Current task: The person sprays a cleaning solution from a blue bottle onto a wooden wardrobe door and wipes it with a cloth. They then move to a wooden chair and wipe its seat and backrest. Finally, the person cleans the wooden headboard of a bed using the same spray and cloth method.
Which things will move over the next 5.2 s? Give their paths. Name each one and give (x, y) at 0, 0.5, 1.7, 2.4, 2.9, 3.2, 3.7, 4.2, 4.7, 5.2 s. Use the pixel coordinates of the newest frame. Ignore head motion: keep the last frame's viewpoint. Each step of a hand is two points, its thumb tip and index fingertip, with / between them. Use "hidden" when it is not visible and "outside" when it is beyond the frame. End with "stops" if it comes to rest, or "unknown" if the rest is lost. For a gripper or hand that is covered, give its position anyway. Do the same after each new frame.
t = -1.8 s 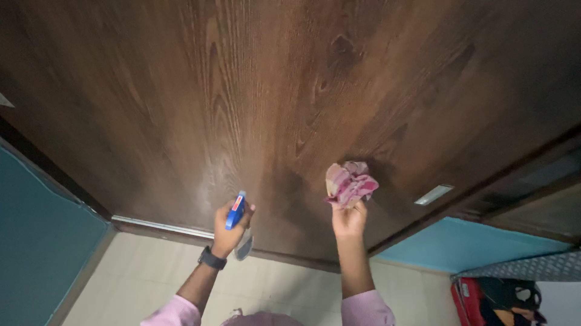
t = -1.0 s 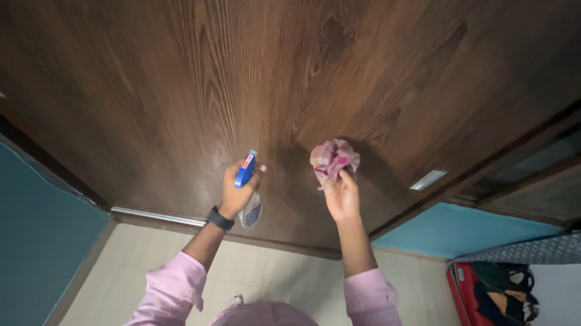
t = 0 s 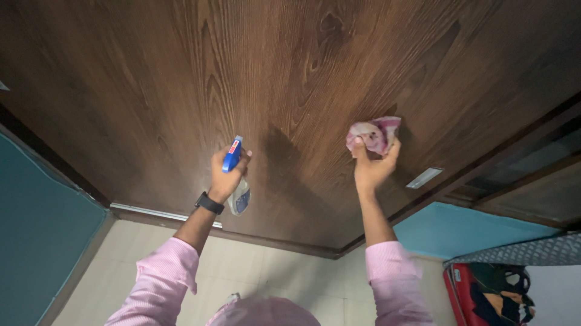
spray bottle with blue trigger head: (235, 171) (218, 170) (212, 157) (216, 156) (223, 159) (232, 159) (240, 159) (223, 162) (202, 162) (182, 159)
pink checked cloth: (373, 135) (278, 123) (305, 105) (302, 99) (274, 110) (314, 105) (373, 101) (275, 116) (324, 82) (243, 105)
left hand: (249, 154)/(246, 159) (232, 154)/(228, 159) (227, 143)/(221, 147) (231, 141)/(227, 145) (237, 144)/(233, 148) (246, 144)/(241, 149) (254, 144)/(249, 148) (238, 148)/(233, 152) (217, 146)/(213, 150) (197, 143)/(192, 148)
right hand: (358, 139)/(384, 131) (278, 138)/(282, 131) (309, 120)/(303, 106) (290, 111)/(293, 105) (269, 130)/(267, 120) (308, 125)/(304, 112) (358, 109)/(375, 100) (269, 133)/(267, 123) (314, 93)/(320, 81) (238, 122)/(235, 111)

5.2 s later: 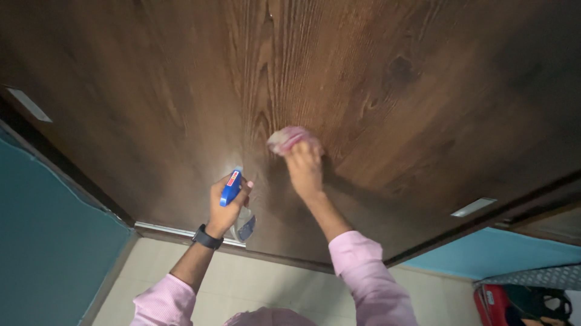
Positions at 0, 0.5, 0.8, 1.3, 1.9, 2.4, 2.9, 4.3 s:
spray bottle with blue trigger head: (237, 202) (223, 207) (209, 211) (205, 209) (205, 207) (211, 205) (209, 205) (285, 206)
pink checked cloth: (292, 140) (340, 119) (309, 117) (261, 135) (260, 128) (323, 100) (245, 118) (346, 133)
left hand: (251, 184)/(246, 190) (238, 188)/(233, 194) (223, 192)/(219, 199) (221, 191)/(217, 198) (220, 189)/(216, 196) (227, 188)/(223, 194) (225, 187)/(220, 194) (301, 195)/(296, 196)
right hand: (287, 158)/(284, 147) (331, 132)/(332, 120) (303, 134)/(303, 117) (254, 152)/(251, 139) (259, 147)/(257, 136) (310, 114)/(318, 99) (242, 139)/(239, 126) (337, 152)/(337, 137)

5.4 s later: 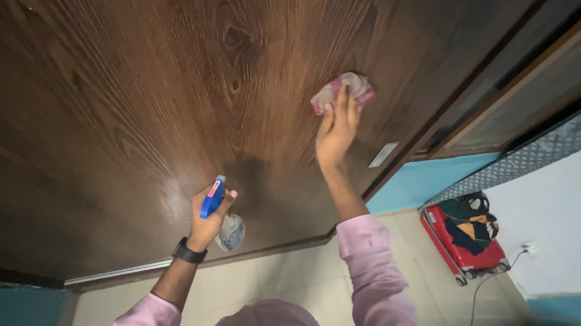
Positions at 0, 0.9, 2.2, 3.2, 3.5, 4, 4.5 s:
spray bottle with blue trigger head: (221, 211) (236, 207) (259, 197) (298, 194) (305, 192) (312, 188) (316, 189)
pink checked cloth: (342, 92) (356, 101) (359, 109) (351, 115) (397, 92) (461, 82) (356, 117)
left hand: (235, 193)/(229, 198) (251, 189)/(245, 193) (274, 182)/(268, 186) (312, 178)/(306, 179) (316, 176)/(311, 180) (324, 172)/(318, 176) (327, 172)/(321, 176)
right hand: (327, 105)/(343, 89) (348, 114)/(357, 99) (353, 122)/(358, 112) (353, 128)/(352, 121) (396, 108)/(399, 98) (449, 91)/(468, 77) (347, 135)/(356, 126)

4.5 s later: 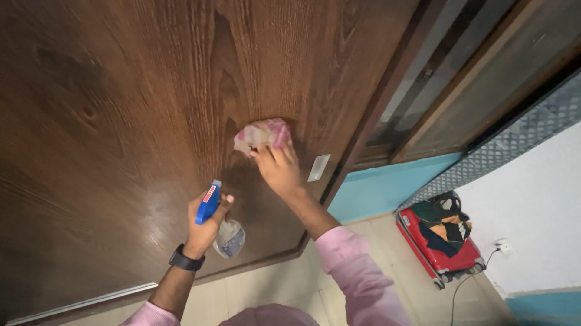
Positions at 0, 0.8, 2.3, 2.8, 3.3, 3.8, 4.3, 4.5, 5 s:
spray bottle with blue trigger head: (218, 217) (211, 228) (147, 255) (126, 261) (57, 294) outside (3, 300) (2, 303) outside
pink checked cloth: (262, 135) (356, 109) (341, 72) (163, 136) (189, 101) (116, 132) (155, 184) (167, 195) (144, 215)
left hand: (231, 198)/(226, 202) (224, 206)/(219, 211) (161, 231)/(158, 238) (140, 236)/(138, 242) (72, 261)/(70, 269) (16, 285)/(14, 291) (23, 268)/(22, 281) (22, 269)/(22, 285) outside
right hand: (255, 154)/(263, 145) (346, 119)/(360, 105) (330, 80)/(348, 61) (167, 158)/(157, 146) (178, 115)/(188, 96) (115, 149)/(114, 135) (151, 191)/(160, 168) (162, 203)/(169, 181) (143, 224)/(148, 201)

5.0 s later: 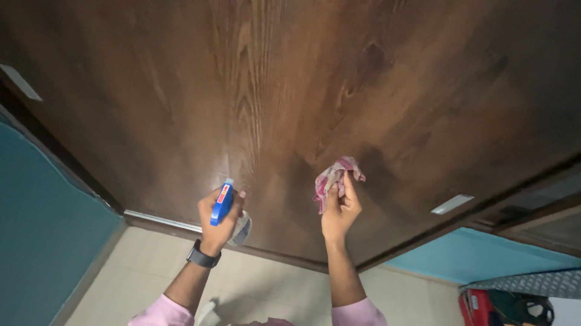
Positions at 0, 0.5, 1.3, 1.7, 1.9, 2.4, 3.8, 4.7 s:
spray bottle with blue trigger head: (228, 212) (173, 188) (175, 186) (206, 198) (218, 201) (252, 208) (344, 233) (345, 232)
pink checked cloth: (338, 178) (298, 158) (303, 160) (325, 172) (336, 176) (365, 189) (450, 234) (454, 230)
left hand: (242, 194)/(239, 204) (191, 173)/(188, 179) (197, 175)/(190, 183) (229, 190)/(220, 198) (240, 194)/(229, 201) (273, 206)/(263, 212) (366, 236)/(353, 239) (367, 232)/(352, 237)
right hand: (334, 185)/(345, 170) (294, 165)/(306, 151) (298, 167)/(311, 154) (321, 179)/(334, 165) (330, 183)/(344, 170) (359, 195)/(373, 182) (444, 239)/(458, 229) (449, 234)/(462, 224)

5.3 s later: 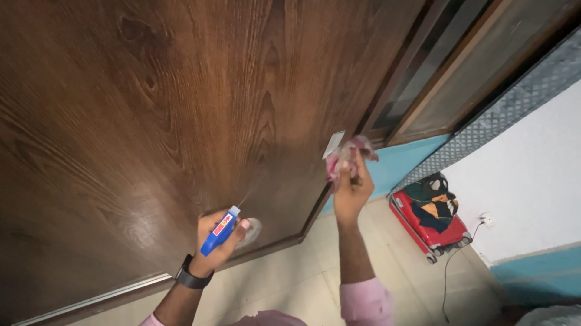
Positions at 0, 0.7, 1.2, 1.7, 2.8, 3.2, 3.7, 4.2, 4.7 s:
spray bottle with blue trigger head: (227, 232) (195, 244) (167, 251) (115, 270) (44, 280) (14, 295) outside outside outside
pink checked cloth: (349, 158) (398, 42) (329, 44) (253, 77) (150, 105) (178, 45) (83, 101) (64, 73) (27, 138)
left hand: (247, 222)/(241, 231) (215, 233)/(210, 237) (187, 239)/(184, 243) (137, 255)/(134, 260) (70, 265)/(68, 270) (42, 276)/(39, 279) (13, 296)/(13, 298) outside outside
right hand: (344, 165)/(355, 150) (391, 39)/(413, 27) (316, 64)/(332, 41) (255, 94)/(256, 78) (160, 131)/(140, 108) (182, 67)/(176, 38) (100, 129)/(74, 108) (81, 98)/(55, 71) (47, 168)/(19, 150)

